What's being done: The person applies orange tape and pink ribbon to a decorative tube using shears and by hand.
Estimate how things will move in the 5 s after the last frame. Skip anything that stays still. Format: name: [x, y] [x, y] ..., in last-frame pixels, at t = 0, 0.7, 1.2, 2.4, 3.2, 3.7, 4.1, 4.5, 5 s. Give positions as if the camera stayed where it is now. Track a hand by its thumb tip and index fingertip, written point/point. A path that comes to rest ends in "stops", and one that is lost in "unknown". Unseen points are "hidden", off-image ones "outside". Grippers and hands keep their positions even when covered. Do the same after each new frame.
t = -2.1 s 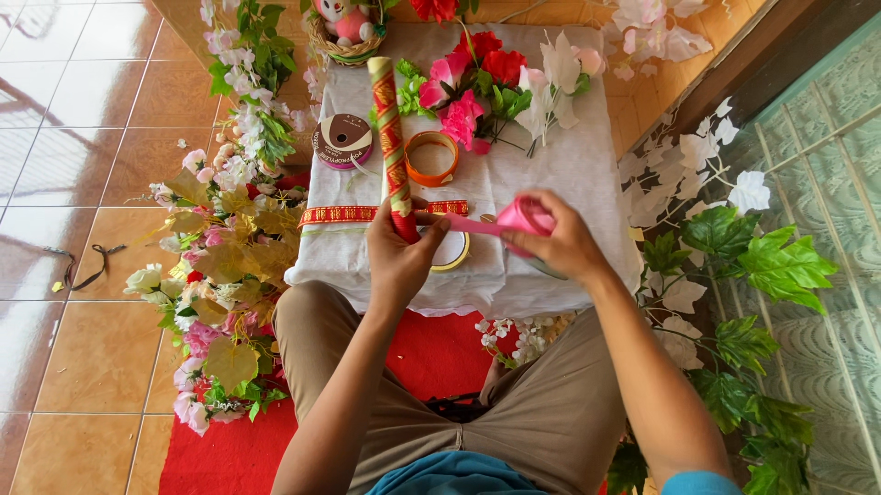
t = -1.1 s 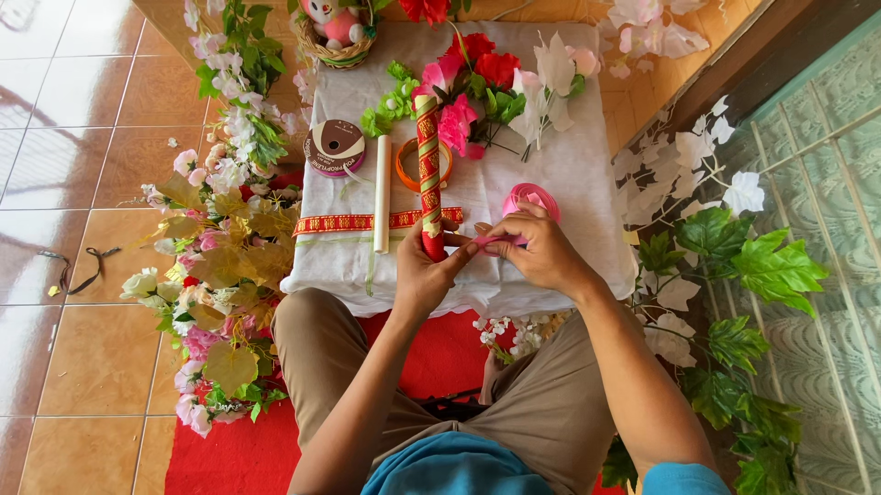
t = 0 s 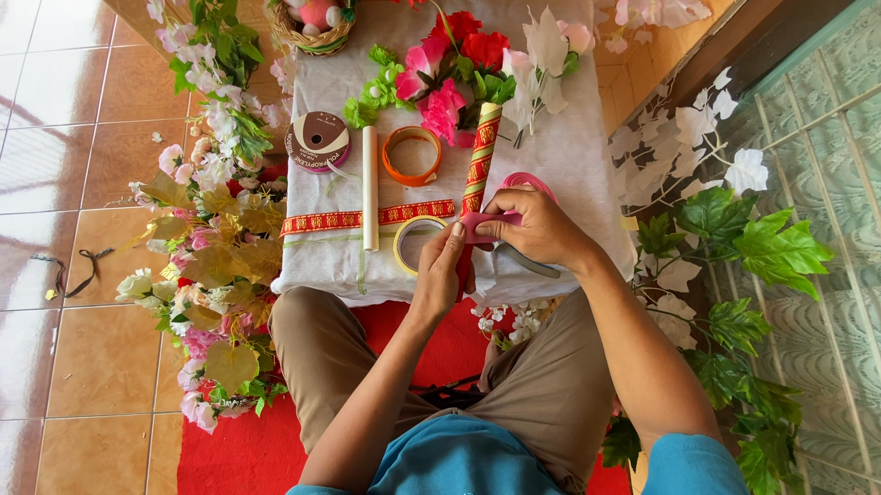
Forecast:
red and gold decorated tube: [476, 195] [475, 204] [482, 206] [497, 185] [496, 181] [491, 186] [494, 194] [500, 196] [508, 187]
left hand: [460, 225]/[485, 234] [455, 223]/[482, 258] [456, 225]/[485, 257] [501, 240]/[474, 222] [502, 243]/[469, 219] [492, 235]/[473, 218] [485, 233]/[486, 222] [486, 233]/[490, 224] [505, 243]/[468, 210]
right hand: [472, 231]/[483, 230] [475, 231]/[485, 226] [478, 229]/[480, 221] [490, 219]/[490, 205] [490, 219]/[501, 216] [487, 218]/[497, 215] [491, 217]/[495, 207] [498, 219]/[502, 207] [505, 214]/[515, 209]

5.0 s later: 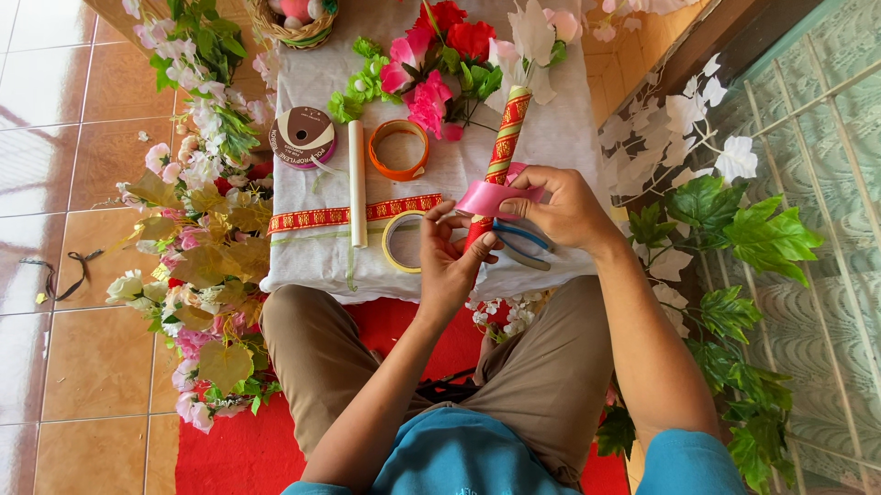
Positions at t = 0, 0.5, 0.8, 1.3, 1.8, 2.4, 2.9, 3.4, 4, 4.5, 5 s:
red and gold decorated tube: [494, 179] [494, 175] [495, 177] [495, 184] [497, 183] [499, 184] [501, 189] [490, 181] [453, 164] [474, 174] [454, 136]
wide pink ribbon roll: [513, 179] [513, 179] [513, 179] [513, 179] [513, 179] [513, 179] [513, 179] [513, 179] [507, 184] [499, 194] [505, 192]
left hand: [492, 235]/[455, 203] [491, 232]/[469, 206] [490, 234]/[472, 211] [485, 231]/[481, 211] [483, 229]/[484, 211] [480, 227]/[490, 212] [476, 229]/[495, 217] [475, 223]/[476, 208] [453, 226]/[434, 205] [467, 234]/[431, 201] [444, 189]/[429, 150]
right hand: [491, 206]/[501, 200] [493, 210]/[503, 203] [493, 211]/[505, 203] [488, 210]/[500, 205] [493, 209]/[506, 207] [491, 211]/[504, 204] [486, 212]/[502, 210] [504, 206]/[510, 201] [534, 199]/[519, 172] [517, 214]/[512, 184] [504, 218]/[514, 185]

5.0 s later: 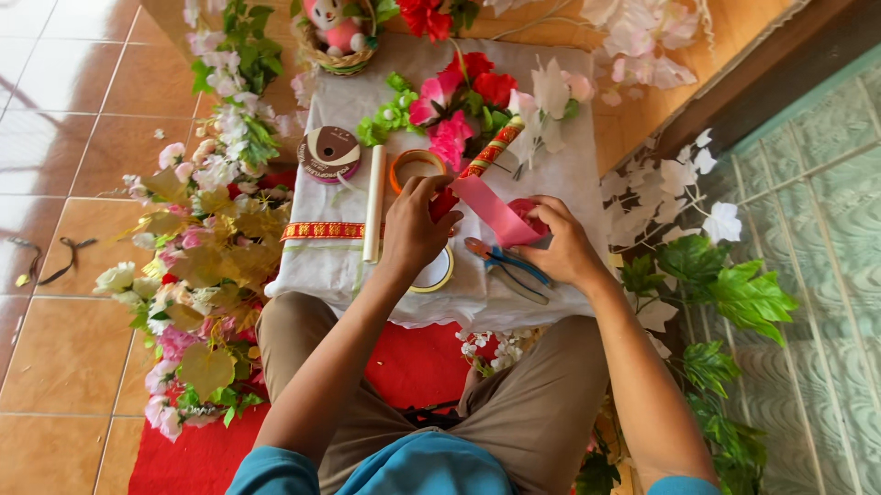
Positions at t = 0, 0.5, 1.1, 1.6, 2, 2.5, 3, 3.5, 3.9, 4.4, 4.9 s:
red and gold decorated tube: [475, 169] [494, 195] [500, 197] [491, 202] stops
wide pink ribbon roll: [524, 223] [606, 197] [588, 205] [512, 267] [485, 289] [461, 276] [459, 286] [482, 303] [493, 305] [496, 305] [484, 295]
left hand: [459, 216]/[450, 179] [478, 231]/[476, 180] [473, 225]/[477, 185] [496, 296]/[506, 216] [478, 321]/[479, 270] [457, 306]/[448, 266] [445, 287]/[456, 286] [463, 298]/[478, 280] [505, 336]/[495, 289] [505, 340]/[479, 260] [494, 318]/[448, 237]
right hand: [511, 250]/[523, 220] [585, 221]/[620, 195] [565, 231]/[601, 209] [518, 304]/[523, 268] [503, 316]/[509, 289] [515, 284]/[518, 276] [545, 269]/[547, 263] [481, 253]/[489, 254] [500, 253]/[507, 260] [510, 245]/[517, 252] [496, 264]/[494, 270]

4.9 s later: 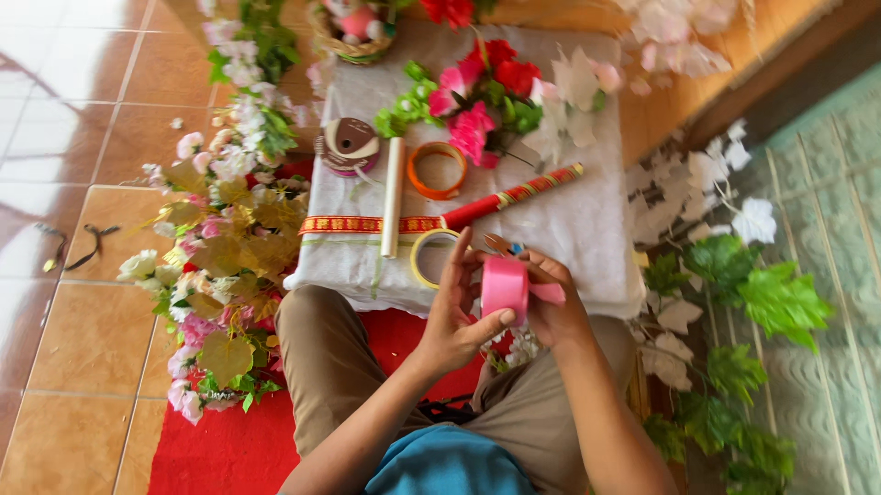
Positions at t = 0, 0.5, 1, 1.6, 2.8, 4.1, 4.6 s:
wide pink ribbon roll: [504, 292] [485, 280] [470, 262] [364, 80] [341, 92] stops
magenta ribbon spool with brown label: [347, 147] [347, 147] [347, 147] [347, 147] [336, 144] [501, 227] [500, 223]
left hand: [515, 315]/[466, 231] [480, 294]/[471, 240] [461, 276]/[454, 225] [388, 96]/[350, 55] [338, 153]/[307, 133] [492, 260]/[447, 186] [505, 256]/[459, 224]
right hand: [516, 258]/[513, 264] [508, 253]/[497, 256] [496, 262]/[483, 268] [508, 285]/[508, 299] [506, 282]/[504, 296] [509, 239]/[522, 220] [515, 233]/[522, 219]

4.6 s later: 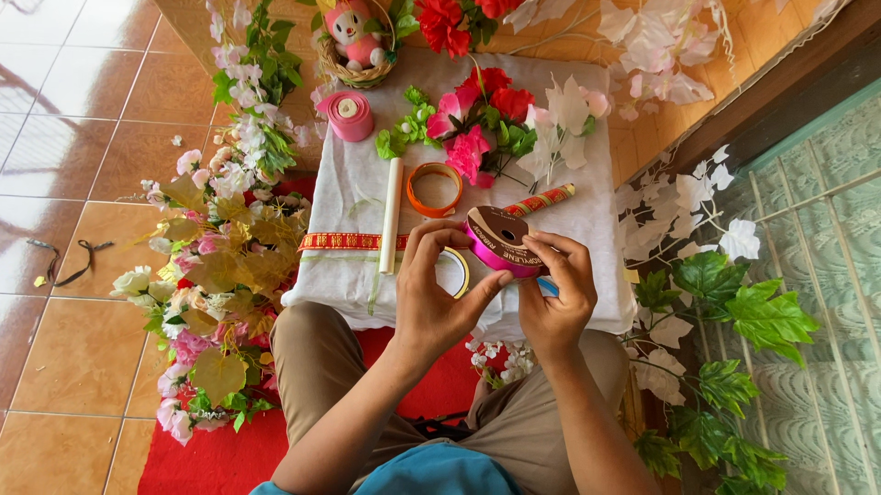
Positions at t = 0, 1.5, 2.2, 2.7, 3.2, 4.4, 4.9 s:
red and gold decorated tube: [512, 212] [512, 212] [512, 212] [511, 211] [510, 207] [498, 189] [487, 179]
magenta ribbon spool with brown label: [505, 242] [515, 275] [551, 287] [593, 273] [597, 277] [546, 271] [553, 273]
left hand: [510, 274]/[467, 242] [478, 264]/[474, 243] [457, 234]/[455, 220] [487, 233]/[485, 213] [493, 229]/[483, 212] [519, 261]/[502, 233] [516, 260]/[496, 231]
right hand: [519, 251]/[526, 238] [521, 296]/[523, 276] [543, 301]/[548, 280] [593, 293]/[617, 279] [593, 294]/[613, 279] [548, 282]/[551, 272] [549, 280]/[542, 255]

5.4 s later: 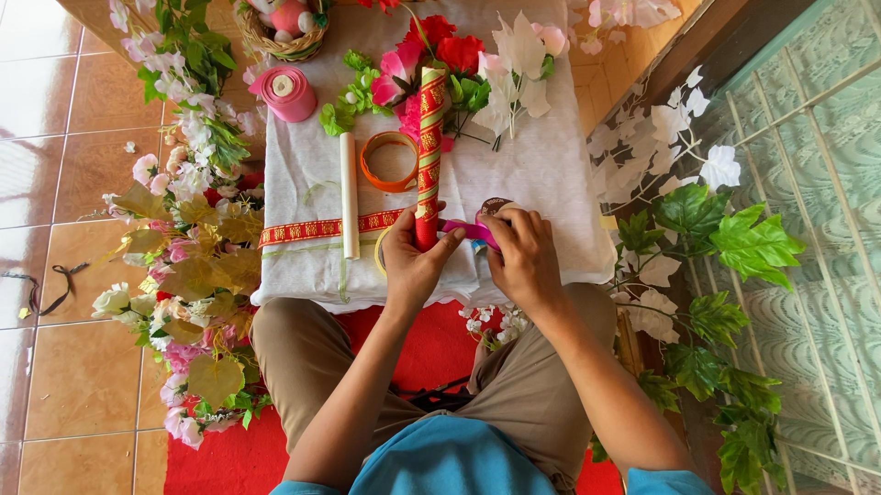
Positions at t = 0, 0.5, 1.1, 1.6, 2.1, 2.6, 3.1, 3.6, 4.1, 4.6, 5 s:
red and gold decorated tube: [429, 159] [427, 184] [459, 200] [475, 211] [476, 210] [478, 213] [482, 219] [487, 219] [488, 220] [496, 222] [500, 219]
left hand: [463, 230]/[439, 204] [459, 250]/[440, 227] [422, 241]/[447, 228] [432, 247]/[456, 234] [447, 247]/[461, 234] [450, 246]/[463, 241] [453, 245]/[458, 238] [457, 244]/[457, 251] [459, 243]/[459, 252] [464, 246]/[460, 257] [461, 250]/[463, 242]
right hand: [495, 247]/[480, 218] [458, 250]/[452, 233] [475, 248]/[473, 250] [468, 246]/[469, 251] [462, 245]/[466, 249] [465, 255]/[473, 251] [462, 260]/[472, 250] [471, 258]/[480, 250] [475, 259]/[485, 254] [474, 265]/[471, 232] [477, 261]/[476, 243]

